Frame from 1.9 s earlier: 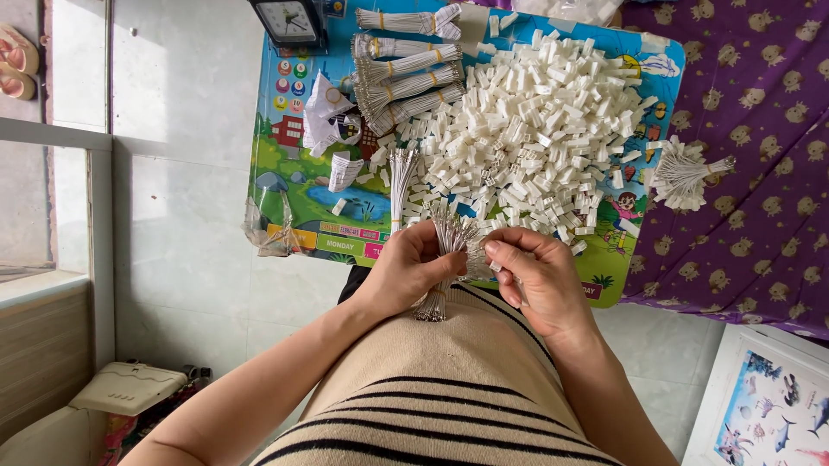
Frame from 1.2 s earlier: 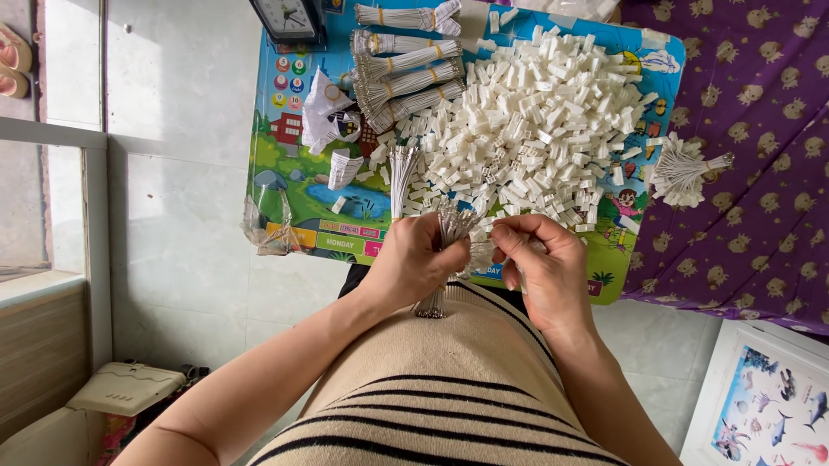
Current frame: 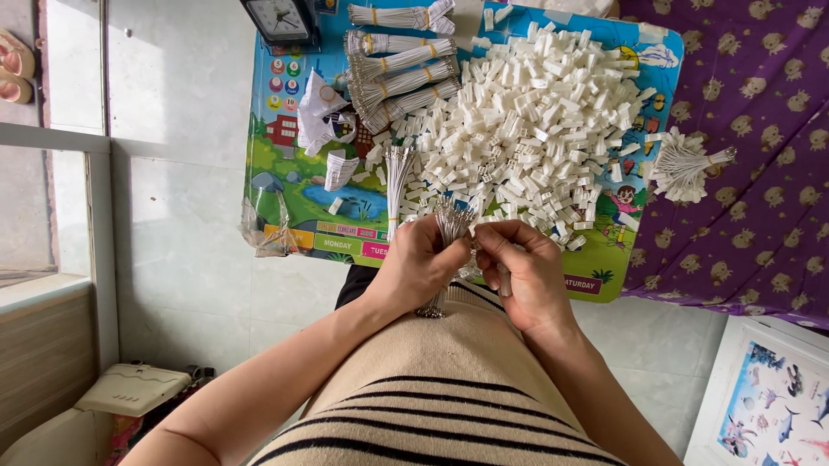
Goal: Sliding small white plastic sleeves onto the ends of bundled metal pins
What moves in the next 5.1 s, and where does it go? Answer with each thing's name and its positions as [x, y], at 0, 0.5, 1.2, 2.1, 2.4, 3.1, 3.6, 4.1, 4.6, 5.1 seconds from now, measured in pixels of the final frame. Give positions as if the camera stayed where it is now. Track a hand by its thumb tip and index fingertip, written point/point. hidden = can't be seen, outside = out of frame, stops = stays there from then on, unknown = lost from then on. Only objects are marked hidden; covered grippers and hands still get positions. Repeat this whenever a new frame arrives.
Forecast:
handful of small white plastic sleeves: [505, 274] [529, 261] [515, 272] [518, 261] [515, 261] [531, 278] [524, 260] [520, 262] [528, 267] [524, 273]
left hand: [465, 242]/[448, 264] [476, 239]/[474, 261] [465, 255]/[461, 261] [468, 257]/[461, 268] [470, 265]/[461, 276] [462, 261]/[454, 280] [461, 261]/[450, 284] [469, 248]/[466, 266] [467, 243]/[463, 246] [469, 264]/[466, 266]
right hand: [482, 228]/[481, 230] [529, 218]/[518, 216] [496, 246]/[485, 250] [499, 241]/[495, 237] [484, 244]/[478, 241] [506, 249]/[495, 236] [500, 257]/[491, 242] [493, 259]/[479, 245] [534, 238]/[516, 219] [514, 243]/[498, 230]

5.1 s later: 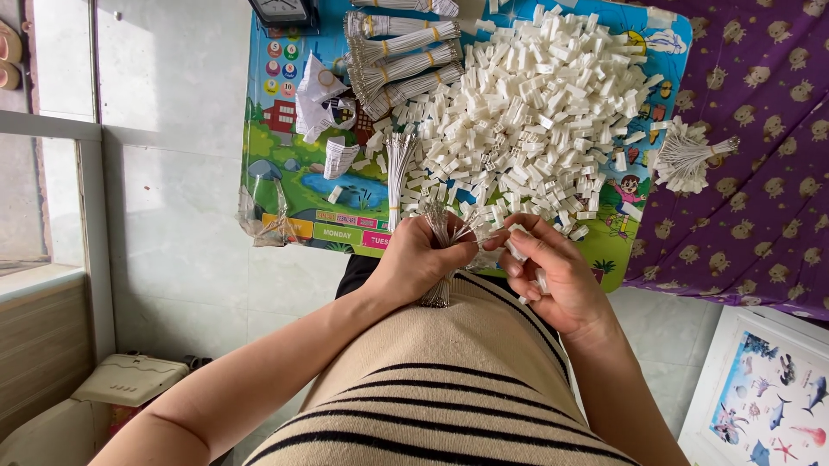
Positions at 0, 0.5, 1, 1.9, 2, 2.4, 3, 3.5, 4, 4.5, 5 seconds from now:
handful of small white plastic sleeves: [528, 263] [534, 270] [530, 270] [522, 255] [525, 253] [541, 252] [512, 262] [507, 261] [524, 275] [508, 262] [512, 268]
left hand: [474, 254]/[470, 256] [474, 246]/[464, 259] [475, 246]/[463, 263] [477, 241]/[464, 266] [478, 232]/[468, 262] [472, 244]/[466, 254] [473, 256]/[468, 248] [466, 254]/[461, 255] [471, 247]/[466, 256] stops
right hand: [519, 233]/[503, 220] [515, 232]/[493, 223] [508, 241]/[493, 222] [497, 237]/[494, 231] [504, 239]/[499, 233] [535, 238]/[522, 212] [492, 239]/[481, 232] [491, 233]/[480, 238] [509, 236]/[494, 230] [512, 230]/[487, 245] [516, 231]/[505, 220]

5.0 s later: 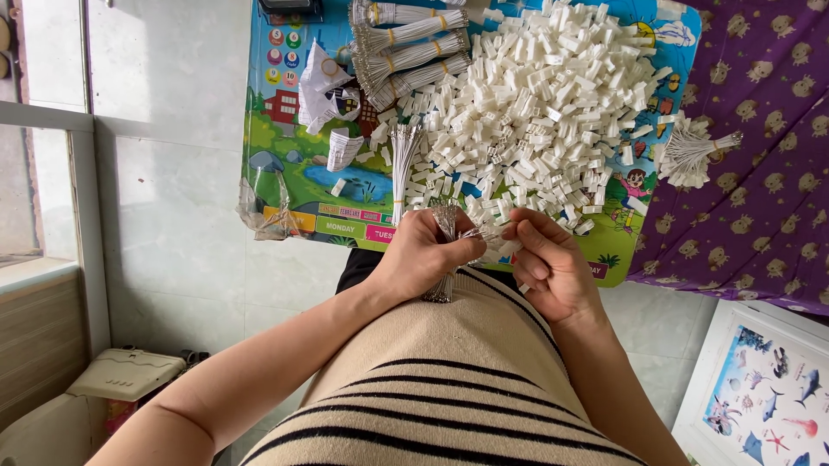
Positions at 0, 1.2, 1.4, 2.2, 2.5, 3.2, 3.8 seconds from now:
handful of small white plastic sleeves: [521, 263] [512, 261] [539, 249] [522, 243] [525, 241] [527, 245] [509, 238]
right hand: [525, 225]/[514, 214] [512, 214]/[503, 209] [555, 206]/[538, 205] [512, 222]/[507, 232] [508, 232]/[502, 226] [497, 240]/[496, 232] [519, 244]/[517, 233]

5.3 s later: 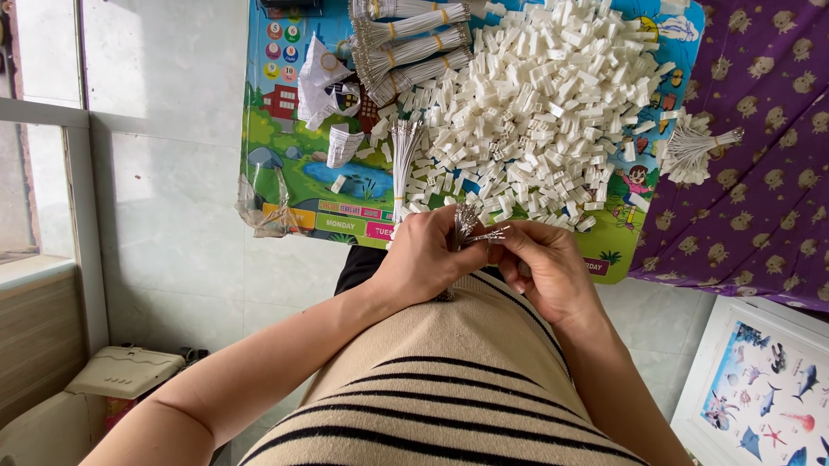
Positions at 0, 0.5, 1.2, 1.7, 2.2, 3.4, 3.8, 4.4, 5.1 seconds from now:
bundle of white wires with metal pin ends: [457, 241] [460, 240] [458, 243] [449, 242] [448, 242] [453, 238] [453, 211] [374, 146] [336, 147]
handful of small white plastic sleeves: [509, 246] [508, 242] [539, 240] [516, 233] [516, 232] hidden hidden hidden hidden
left hand: [485, 240]/[470, 249] [488, 241]/[472, 257] [485, 220]/[486, 235] [477, 243]/[476, 242] [481, 247]/[478, 248] [475, 220]/[465, 239] [461, 180]/[452, 199] [375, 137]/[384, 148] [320, 113]/[332, 126]
right hand: [505, 226]/[494, 230] [505, 221]/[491, 228] [550, 219]/[535, 192] [514, 238]/[507, 213] [508, 238]/[517, 209] [525, 244]/[586, 191] [524, 244]/[578, 191] [540, 223]/[560, 213] [544, 201]/[560, 208]

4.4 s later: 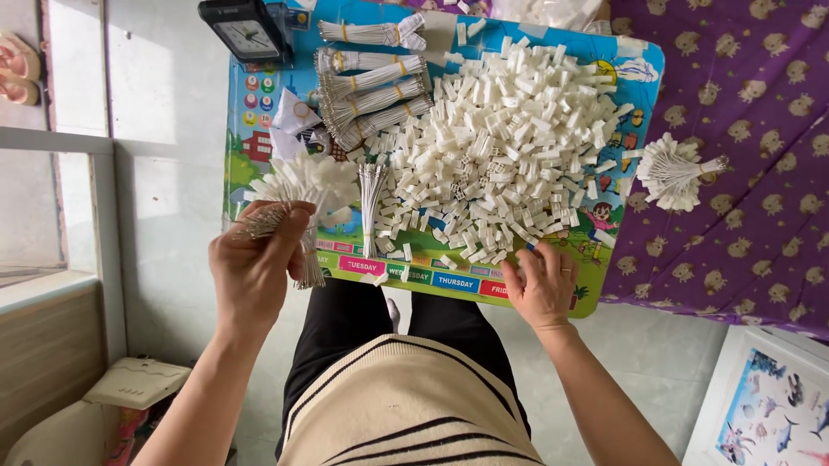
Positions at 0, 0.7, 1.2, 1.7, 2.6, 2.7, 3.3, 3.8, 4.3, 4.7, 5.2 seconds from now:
bundle of white wires with metal pin ends: [302, 217] [266, 220] [228, 189] [299, 256] [364, 319] [355, 318] [343, 323] [350, 326] [365, 332] [367, 328] [366, 324]
handful of small white plastic sleeves: hidden [533, 245] [532, 245] [539, 269] [469, 313] [464, 319] [458, 324] [452, 323] [494, 333] [474, 344] [462, 351]
left hand: [300, 210]/[314, 217] [246, 194]/[262, 201] [217, 154]/[233, 166] [326, 232]/[330, 244] [401, 318]/[399, 316] [394, 320]/[392, 319] [374, 333]/[370, 330] [386, 335]/[380, 331] [384, 332]/[385, 338] [388, 345]/[388, 337] [392, 338]/[386, 336]
right hand: [501, 264]/[521, 255] [508, 241]/[524, 249] [514, 228]/[528, 240] [572, 234]/[542, 221] [460, 292]/[445, 256] [456, 296]/[441, 266] [437, 325]/[436, 298] [417, 322]/[418, 291] [525, 315]/[491, 270] [475, 329]/[460, 297] [455, 326]/[442, 299]

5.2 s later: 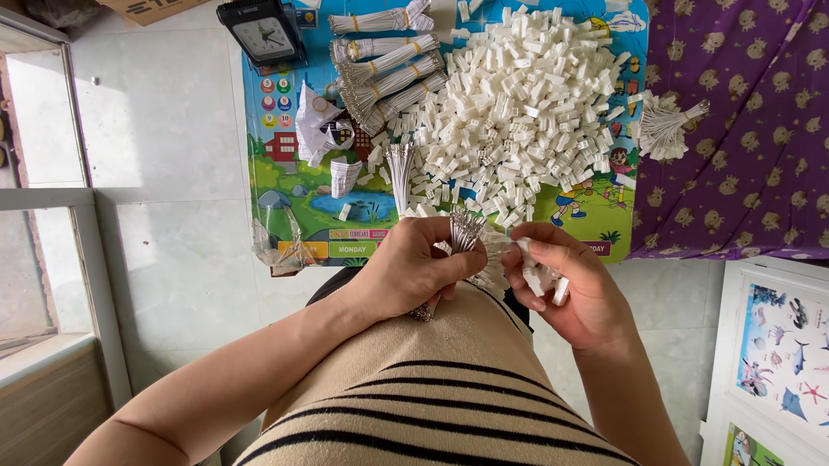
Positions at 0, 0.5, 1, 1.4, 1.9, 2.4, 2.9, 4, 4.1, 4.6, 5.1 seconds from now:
handful of small white plastic sleeves: [543, 276] [532, 276] [523, 284] [524, 284] [551, 268] [537, 261] [537, 256] [534, 267] [533, 268] [562, 260] [546, 278]
left hand: [486, 263]/[476, 267] [478, 266]/[471, 273] [473, 263]/[465, 278] [481, 255]/[476, 268] [481, 256]/[480, 253] [478, 257]/[471, 277] [479, 257]/[470, 277] [484, 260]/[475, 279] [480, 259]/[474, 278] [488, 241]/[490, 259] [486, 261]/[478, 266]
right hand: [532, 253]/[510, 234] [521, 235]/[512, 232] [501, 245]/[499, 248] [501, 238]/[502, 240] [545, 239]/[524, 219] [538, 230]/[510, 222] [530, 234]/[512, 222] [508, 257]/[495, 247] [504, 259]/[491, 247] [553, 235]/[533, 208] [526, 247]/[509, 238]

